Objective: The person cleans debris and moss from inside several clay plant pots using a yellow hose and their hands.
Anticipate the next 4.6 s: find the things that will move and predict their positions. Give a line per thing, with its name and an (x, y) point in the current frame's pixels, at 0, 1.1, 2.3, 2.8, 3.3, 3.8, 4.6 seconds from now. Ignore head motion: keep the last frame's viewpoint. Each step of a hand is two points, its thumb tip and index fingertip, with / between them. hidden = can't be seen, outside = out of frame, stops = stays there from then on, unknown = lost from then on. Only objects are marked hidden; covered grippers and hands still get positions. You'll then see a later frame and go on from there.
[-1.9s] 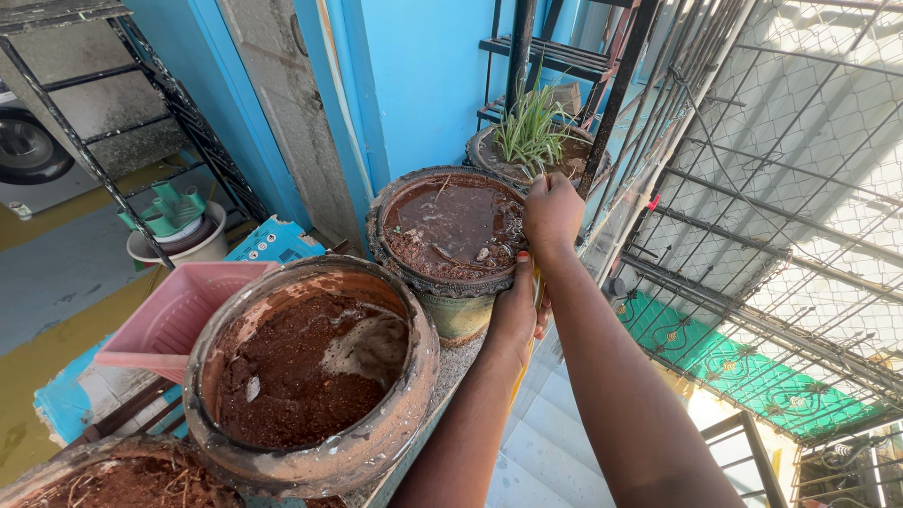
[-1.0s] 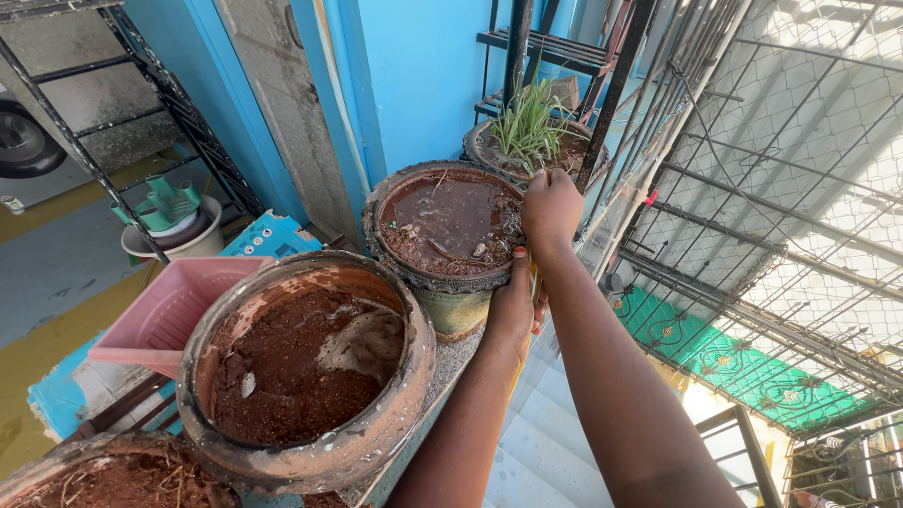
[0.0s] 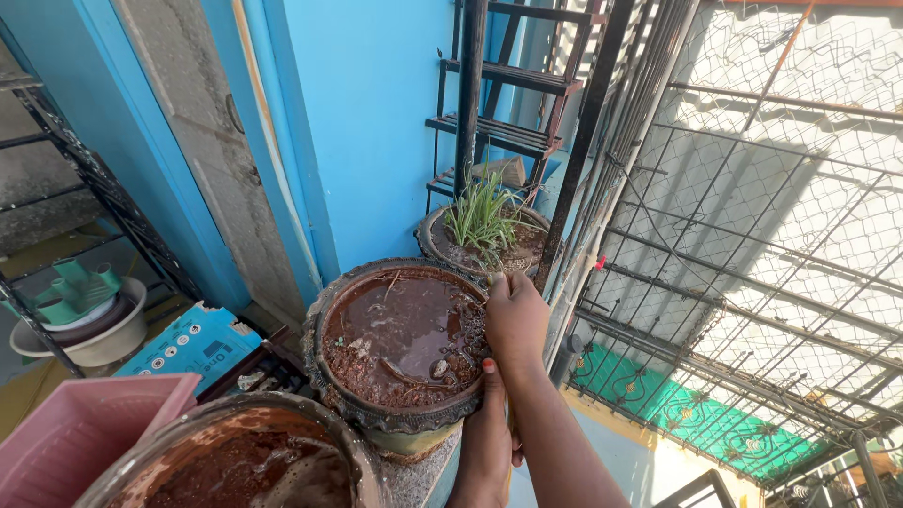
yellow striped garden hose: (508, 409) (512, 418) (524, 477) (518, 436) (504, 404) (495, 415) (499, 473)
left hand: (489, 363)/(524, 392) (489, 376)/(522, 419) (488, 422)/(542, 443) (487, 395)/(528, 446) (477, 399)/(524, 448) (461, 404)/(512, 450) (450, 435)/(514, 483)
right hand: (500, 274)/(502, 289) (505, 279)/(505, 292) (450, 336)/(458, 341) (467, 306)/(472, 326) (446, 308)/(430, 342) (411, 324)/(412, 357) (395, 365)/(420, 385)

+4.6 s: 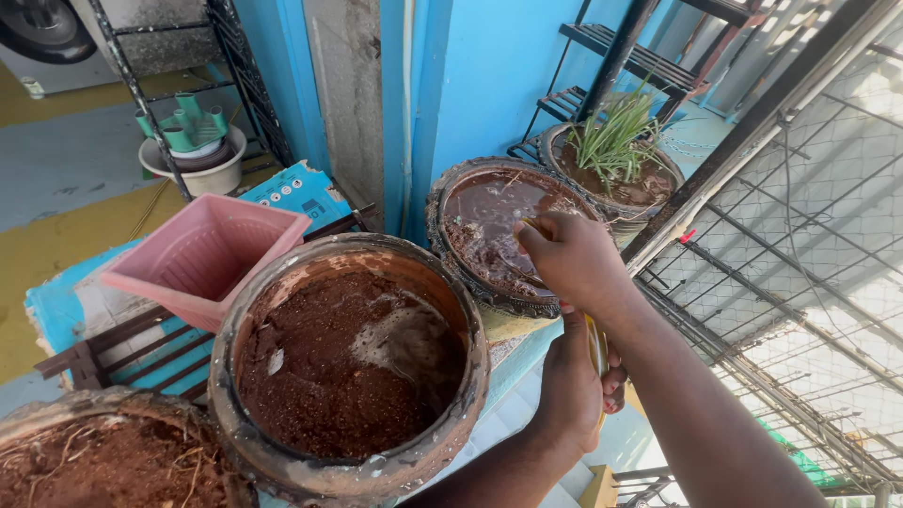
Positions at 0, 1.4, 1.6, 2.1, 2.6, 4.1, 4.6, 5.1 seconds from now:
yellow striped garden hose: (595, 346) (500, 403) (499, 402) (499, 399) (501, 398) (494, 396) stops
left hand: (559, 302)/(606, 358) (448, 362)/(508, 395) (454, 361)/(509, 394) stops
right hand: (524, 230)/(537, 257) (376, 310)/(388, 304) (379, 312)/(389, 311) (380, 326)/(401, 326) (375, 335)/(397, 335) (371, 326)/(389, 327) stops

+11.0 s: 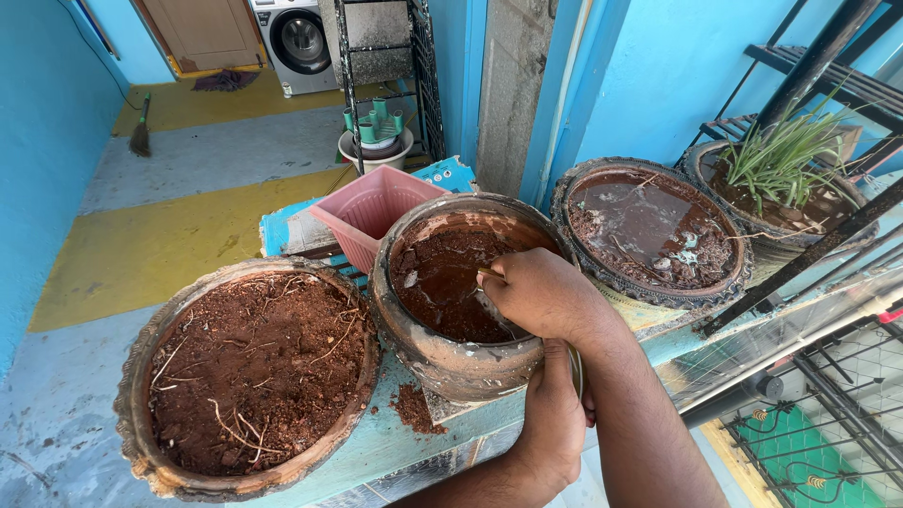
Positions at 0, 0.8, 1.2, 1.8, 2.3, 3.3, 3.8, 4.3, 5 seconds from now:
yellow striped garden hose: (577, 373) (576, 375) (577, 375) (578, 377) (581, 380) (248, 410) outside (25, 491) outside
left hand: (547, 334)/(587, 377) (548, 338)/(587, 380) (550, 337)/(587, 381) (549, 335)/(589, 379) (552, 335)/(594, 377) (241, 442)/(216, 443) (157, 360)/(140, 353) (107, 337)/(102, 326) (349, 241)/(321, 228)
right hand: (482, 277)/(503, 291) (482, 278)/(503, 294) (483, 278)/(505, 290) (482, 279)/(504, 292) (504, 263)/(514, 261) (271, 308)/(298, 303) (237, 298)/(268, 297) (244, 294)/(264, 293) (430, 267)/(425, 208)

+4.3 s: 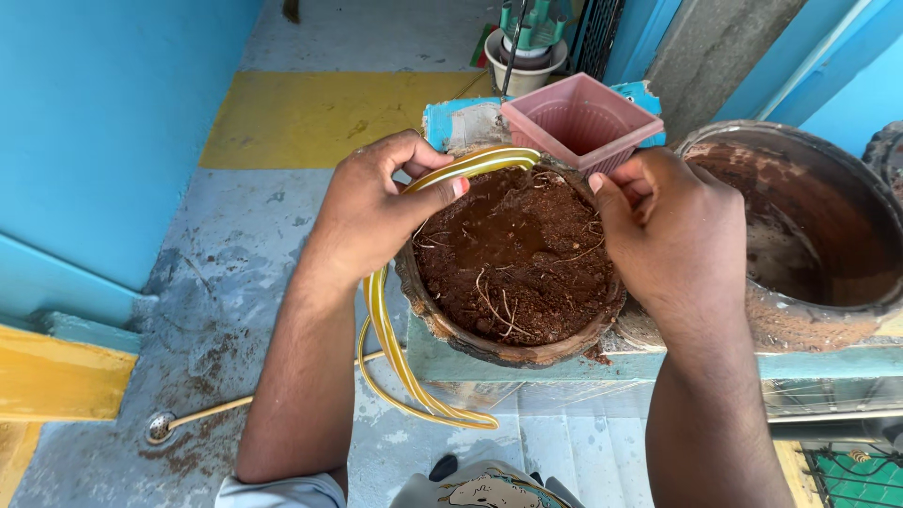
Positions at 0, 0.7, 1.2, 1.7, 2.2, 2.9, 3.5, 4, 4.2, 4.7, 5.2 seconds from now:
yellow striped garden hose: (377, 308) (468, 359) (464, 385) (481, 385) (482, 409) (482, 411) (485, 405) (458, 376) (446, 382) (456, 368) (460, 351)
left hand: (463, 188)/(452, 175) (767, 151)/(744, 127) (723, 131)/(717, 121) (782, 146)/(785, 132) (739, 213)/(741, 190) (729, 224)/(731, 175) (725, 196)/(711, 178) (564, 217)/(550, 205) (523, 239)/(512, 229) (499, 227)/(489, 223) (495, 220)/(488, 217)
right hand: (601, 182)/(623, 187) (848, 208)/(895, 134) (790, 227)/(806, 200) (842, 225)/(872, 197) (858, 223)/(884, 209) (854, 238)/(889, 220) (831, 260)/(856, 239) (707, 264)/(726, 246) (689, 257)/(708, 235) (727, 231)/(746, 209) (739, 234)/(758, 207)

